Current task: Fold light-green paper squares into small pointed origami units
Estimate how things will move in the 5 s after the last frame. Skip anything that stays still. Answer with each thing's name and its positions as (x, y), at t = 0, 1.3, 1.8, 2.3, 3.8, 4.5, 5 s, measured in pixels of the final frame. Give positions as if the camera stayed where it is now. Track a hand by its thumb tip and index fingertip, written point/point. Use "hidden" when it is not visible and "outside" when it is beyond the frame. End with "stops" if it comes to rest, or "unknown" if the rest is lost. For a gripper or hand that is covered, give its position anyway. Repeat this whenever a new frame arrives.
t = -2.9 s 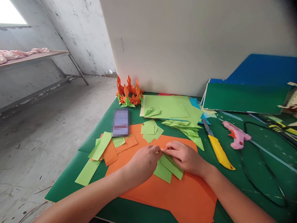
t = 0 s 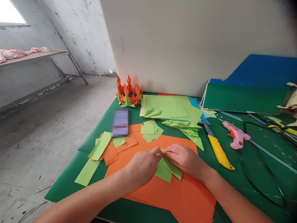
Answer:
left hand: (151, 165)/(158, 159) (149, 163)/(159, 156) (147, 166)/(158, 159) (155, 169)/(162, 160) (153, 159)/(158, 160) (160, 152)/(163, 156) (160, 153)/(161, 154)
right hand: (167, 156)/(165, 158) (169, 156)/(165, 157) (170, 157)/(167, 158) (175, 158)/(178, 163) (174, 152)/(167, 156) (168, 153)/(170, 158) (167, 153)/(170, 156)

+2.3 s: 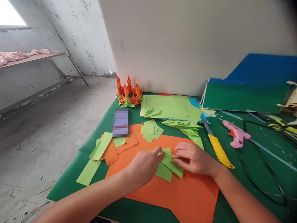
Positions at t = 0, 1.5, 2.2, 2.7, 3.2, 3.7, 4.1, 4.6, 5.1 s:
left hand: (155, 169)/(162, 159) (154, 158)/(159, 160) (161, 152)/(163, 155) (160, 152)/(161, 154) (161, 152)/(162, 154) (160, 152)/(161, 155) stops
right hand: (175, 157)/(179, 163) (174, 151)/(167, 155) (168, 153)/(170, 157) stops

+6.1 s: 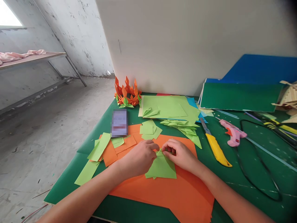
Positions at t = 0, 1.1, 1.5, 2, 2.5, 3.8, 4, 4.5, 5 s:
partly folded light-green origami piece: (161, 153) (167, 147) (167, 147) (167, 144) (164, 144) (166, 154) (167, 156) (164, 158) (165, 158)
left hand: (154, 156)/(154, 164) (158, 154)/(166, 156) (164, 154)/(162, 158) (165, 152)/(165, 150) (159, 150)/(159, 155) (170, 167)/(166, 166) (169, 165)/(165, 163) (168, 165)/(161, 150) (169, 167)/(161, 152)
right hand: (166, 151)/(164, 154) (172, 155)/(167, 156) (169, 156)/(166, 154) (172, 150)/(166, 149) (183, 140)/(175, 139) (167, 147)/(166, 146) (167, 147)/(165, 151) stops

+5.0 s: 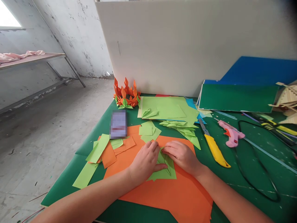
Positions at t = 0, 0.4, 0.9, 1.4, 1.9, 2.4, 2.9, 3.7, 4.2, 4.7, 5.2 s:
partly folded light-green origami piece: (164, 159) (165, 159) (164, 159) (164, 158) (163, 157) (159, 154) (163, 152) stops
left hand: (168, 168)/(160, 153) (167, 167)/(159, 155) (167, 168)/(160, 154) (167, 168)/(160, 154) (164, 161)/(157, 154) (147, 151)/(155, 155) (153, 156)/(159, 161) (152, 156)/(158, 161) (149, 158)/(157, 164) (149, 159)/(157, 165) (151, 159)/(160, 163)
right hand: (166, 150)/(163, 154) (166, 152)/(162, 153) (167, 150)/(162, 152) (171, 152)/(167, 155) (167, 170)/(165, 158) (169, 156)/(165, 157) (170, 154)/(166, 155) (165, 155)/(168, 158) (164, 155)/(168, 157) (164, 154)/(167, 156) (168, 155)/(164, 159)

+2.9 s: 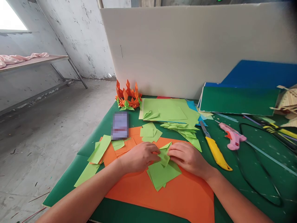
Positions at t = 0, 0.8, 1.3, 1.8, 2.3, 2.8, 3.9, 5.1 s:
left hand: (154, 158)/(160, 163) (153, 158)/(160, 163) (150, 159)/(158, 166) (151, 161)/(158, 167) (152, 161)/(162, 165) (153, 161)/(162, 167) (164, 159)/(159, 163) (160, 159)/(157, 162)
right hand: (171, 156)/(168, 157) (166, 157)/(169, 160) (165, 157)/(170, 159) (165, 156)/(169, 158) (169, 157)/(165, 161) (175, 158)/(169, 166) (171, 158)/(167, 159) (168, 154)/(172, 157)

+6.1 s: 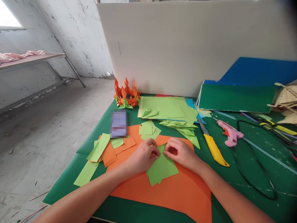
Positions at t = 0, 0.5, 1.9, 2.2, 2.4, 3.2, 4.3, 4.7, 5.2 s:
right hand: (166, 151)/(170, 154) (165, 151)/(170, 154) (164, 153)/(168, 154) (165, 153)/(168, 154) (165, 153)/(168, 154) (170, 149)/(168, 150) (165, 148)/(160, 146) (166, 148)/(163, 149) (166, 148)/(164, 151)

